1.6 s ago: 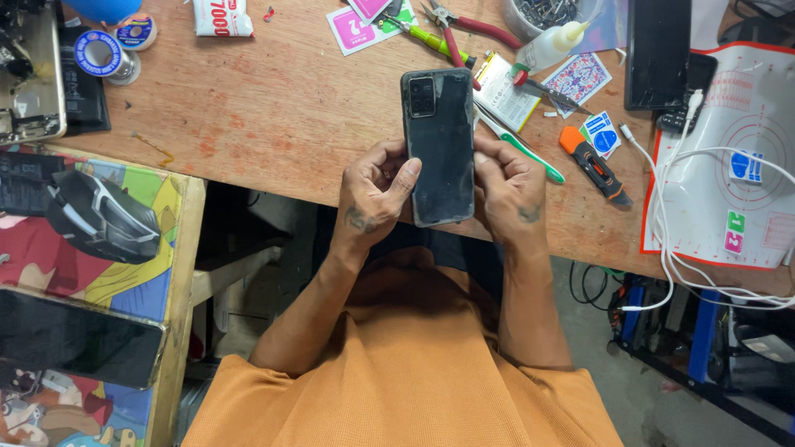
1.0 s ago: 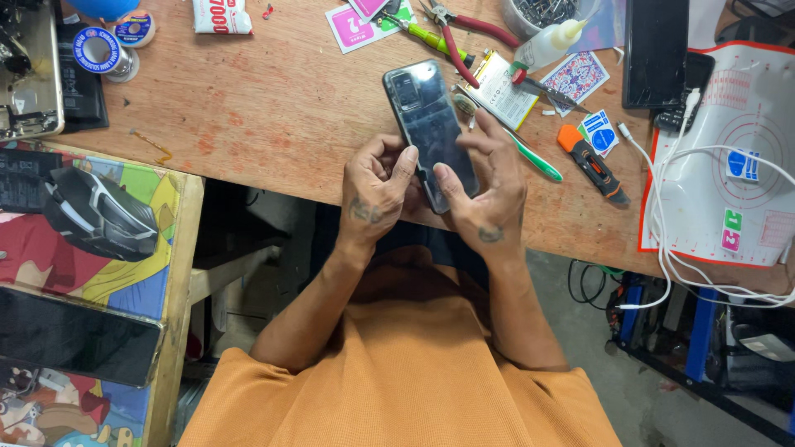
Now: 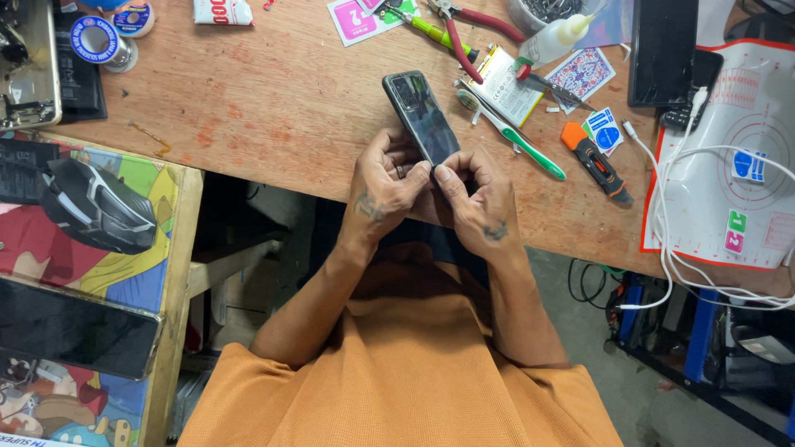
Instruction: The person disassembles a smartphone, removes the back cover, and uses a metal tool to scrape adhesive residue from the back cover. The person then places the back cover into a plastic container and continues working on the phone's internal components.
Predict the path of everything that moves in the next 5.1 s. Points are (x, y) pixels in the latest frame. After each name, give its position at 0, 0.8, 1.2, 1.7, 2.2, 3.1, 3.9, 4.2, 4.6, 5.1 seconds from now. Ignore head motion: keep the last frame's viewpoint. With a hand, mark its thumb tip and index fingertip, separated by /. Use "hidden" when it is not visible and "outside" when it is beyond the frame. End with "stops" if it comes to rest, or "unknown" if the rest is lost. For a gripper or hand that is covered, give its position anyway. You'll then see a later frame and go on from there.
smartphone body: (424, 127) (415, 138) (389, 133) (399, 129) (402, 139) (404, 150) (402, 149) (404, 150) (410, 154) (411, 130)
phone back cover: (424, 127) (417, 135) (389, 132) (399, 128) (402, 139) (404, 150) (402, 149) (404, 150) (410, 154) (411, 130)
left hand: (427, 162)/(421, 136) (427, 176)/(422, 110) (400, 165)/(406, 117) (421, 172)/(411, 131) (428, 182)/(383, 99) (428, 195)/(399, 120) (426, 188)/(410, 138) (420, 194)/(391, 127) (418, 200)/(407, 121) (434, 196)/(435, 155)
right hand: (440, 170)/(443, 174) (438, 191)/(443, 193) (466, 180)/(491, 138) (444, 180)/(485, 116) (462, 186)/(488, 119) (481, 170)/(489, 139) (471, 187)/(485, 131) (481, 183)/(485, 138) (482, 201)/(486, 129) (482, 177)/(486, 139)

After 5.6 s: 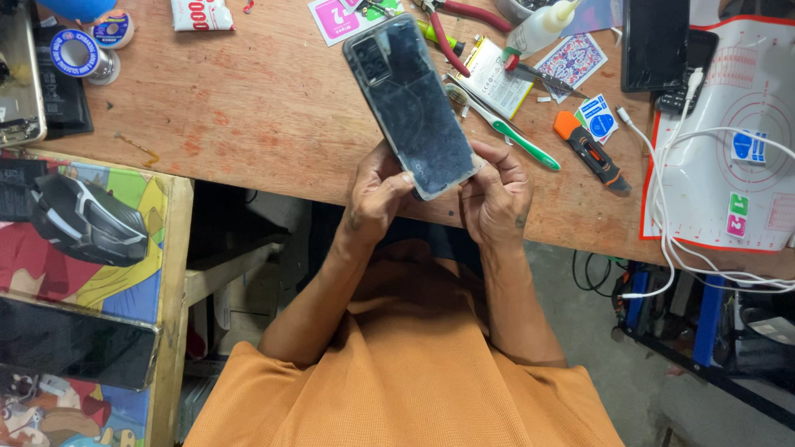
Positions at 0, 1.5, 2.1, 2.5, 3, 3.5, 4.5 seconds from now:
smartphone body: (410, 108) (455, 111) (451, 115) (465, 95) (456, 105) (482, 122) (463, 129)
phone back cover: (410, 108) (455, 109) (451, 113) (463, 94) (453, 103) (450, 112) (403, 120)
left hand: (407, 178)/(423, 135) (424, 158)/(424, 103) (405, 157)/(416, 120) (482, 155)/(439, 72) (466, 139)/(422, 66) (460, 152)/(434, 77) (406, 113)/(420, 105)
right hand: (479, 161)/(473, 143) (486, 156)/(473, 136) (488, 151)/(471, 133) (472, 160)/(471, 137) (460, 160)/(459, 143) (466, 154)/(476, 118) (469, 164)/(474, 116)

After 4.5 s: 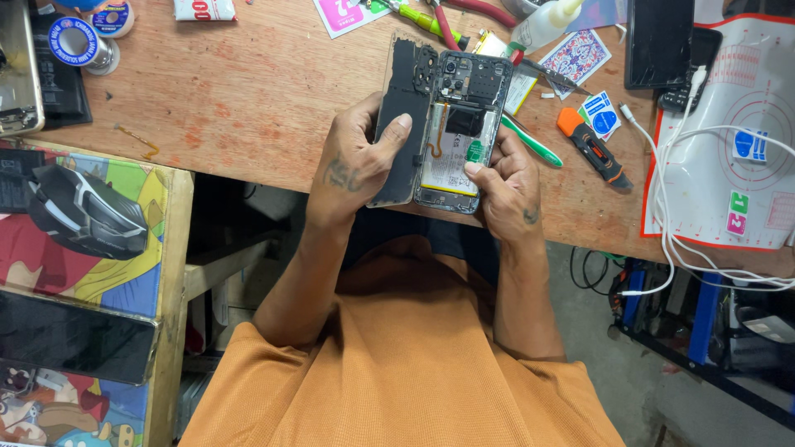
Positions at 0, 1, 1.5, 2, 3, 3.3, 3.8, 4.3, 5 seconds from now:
smartphone body: (463, 132) (467, 132) (469, 132) (441, 137) (433, 125) stops
phone back cover: (404, 122) (400, 132) (369, 121) (369, 124) (377, 129) (376, 135) (376, 138) (329, 114) (328, 104)
small black flex component: hidden (425, 166) (401, 150) (403, 149) (408, 161) (406, 164) (406, 173) (405, 197) hidden
left hand: (407, 115)/(421, 107) (393, 119)/(412, 108) (365, 108)/(373, 88) (363, 116)/(371, 89) (410, 144)/(404, 125) (403, 143)/(404, 130) (399, 139)/(400, 126) (353, 118)/(354, 93) (343, 107)/(328, 76)
right hand: (469, 166)/(474, 118) (468, 154)/(487, 109) (469, 149)/(496, 104) (449, 152)/(472, 111) (430, 168)/(444, 141) (427, 173)/(441, 143) (426, 186)/(443, 162) (428, 198)/(427, 191) (407, 185)/(408, 173)

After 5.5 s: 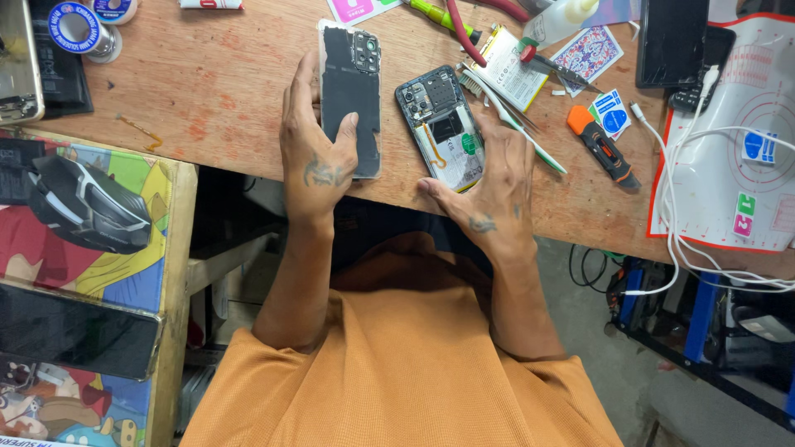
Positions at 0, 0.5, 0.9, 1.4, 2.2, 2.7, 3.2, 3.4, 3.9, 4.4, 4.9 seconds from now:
smartphone body: (443, 130) (437, 126) (433, 133) (442, 139) (440, 145) (440, 145) (440, 145) (439, 144) (427, 143) (454, 103) (454, 103)
phone back cover: (350, 99) (349, 88) (349, 88) (349, 88) (349, 88) (349, 77) (338, 127) (333, 139) (319, 142) (374, 171) (373, 166)
metal tweezers: (499, 97) (499, 97) (499, 97) (502, 87) (498, 90) (504, 113) (480, 124) (472, 151) (444, 141) (480, 95) (453, 187)
green and white toothbrush: (513, 120) (513, 120) (513, 120) (513, 110) (533, 110) stops
left hand: (354, 114)/(311, 51) (393, 127)/(359, 85) (412, 136)/(367, 73) (410, 122)/(394, 91) (413, 140)/(378, 89) (370, 108)/(311, 42) (317, 96)/(310, 99) (310, 110)/(303, 109) (302, 126)/(293, 118) (354, 153)/(348, 125) (362, 147)/(327, 83)
right hand: (422, 186)/(479, 115) (423, 175)/(483, 107) (442, 184)/(478, 123) (528, 105)/(534, 98) (520, 114)/(526, 109) (517, 148)/(511, 142) (501, 156)/(502, 138) (445, 185)/(490, 142) (421, 180)/(459, 126) (454, 125)/(439, 121) (418, 159)/(419, 139)

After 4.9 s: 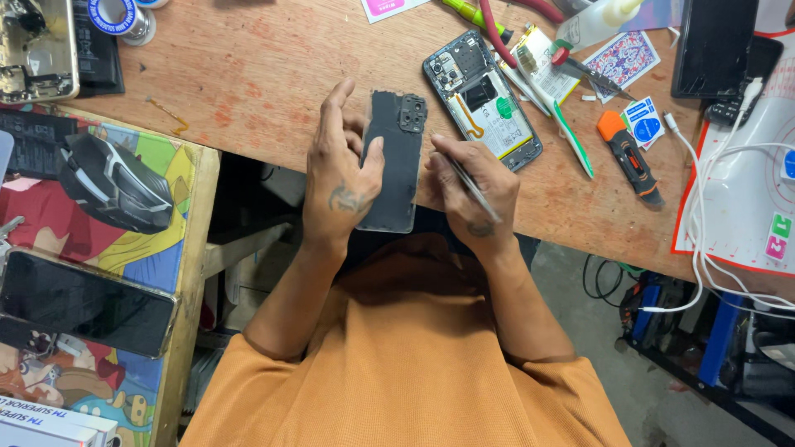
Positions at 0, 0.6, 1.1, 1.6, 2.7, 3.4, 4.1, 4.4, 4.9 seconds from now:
phone back cover: (391, 161) (393, 170) (395, 171) (402, 171) (380, 175) (401, 177) (411, 197) (406, 202) (404, 208)
metal tweezers: (471, 186) (456, 182) (442, 186) (438, 184) (440, 183) (494, 182) (512, 191) (507, 191) (504, 189)
left hand: (380, 143)/(348, 77) (418, 158)/(402, 106) (410, 133)/(405, 109) (410, 134)/(403, 108) (356, 177)/(326, 134) (398, 121)/(412, 131) (417, 148)/(424, 135) (410, 141)/(425, 138) (416, 146)/(421, 150)
right hand: (436, 157)/(437, 137) (435, 161)/(450, 160) (423, 171)/(438, 172) (423, 169)/(434, 170) (400, 192)/(416, 173) (526, 203)/(498, 132) (488, 186)/(491, 162) (481, 189)/(479, 181) (474, 198)/(473, 180)

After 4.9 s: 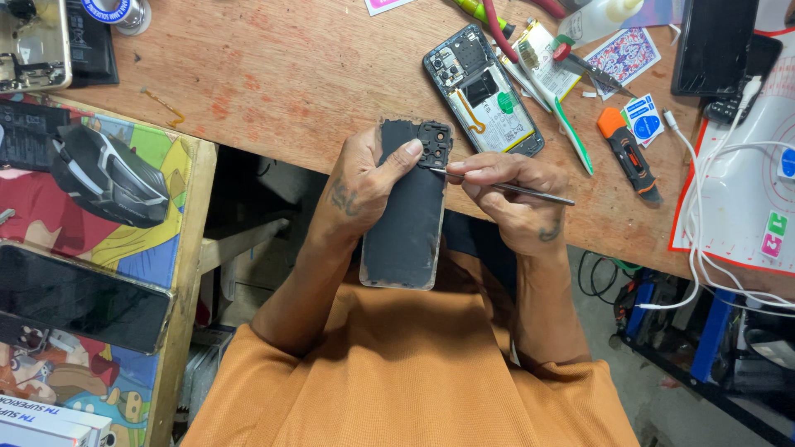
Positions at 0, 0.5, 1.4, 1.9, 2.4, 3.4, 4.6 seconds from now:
phone back cover: (406, 204) (406, 205) (410, 202) (411, 203) (412, 195) (411, 202) (433, 191)
metal tweezers: (506, 186) (496, 189) (500, 189) (506, 177) (499, 185) (485, 191) (501, 174)
left hand: (418, 142)/(423, 146) (417, 144)/(429, 140) (413, 140)/(431, 144) (418, 139)/(432, 140) (402, 130)/(425, 144) (401, 133)/(419, 142) (421, 154)/(428, 141)
right hand: (475, 196)/(475, 177) (464, 190)/(467, 183) (467, 190)/(475, 180) (481, 186)/(484, 175) (469, 185)/(477, 168) (451, 191)/(466, 185) (458, 174)/(460, 180)

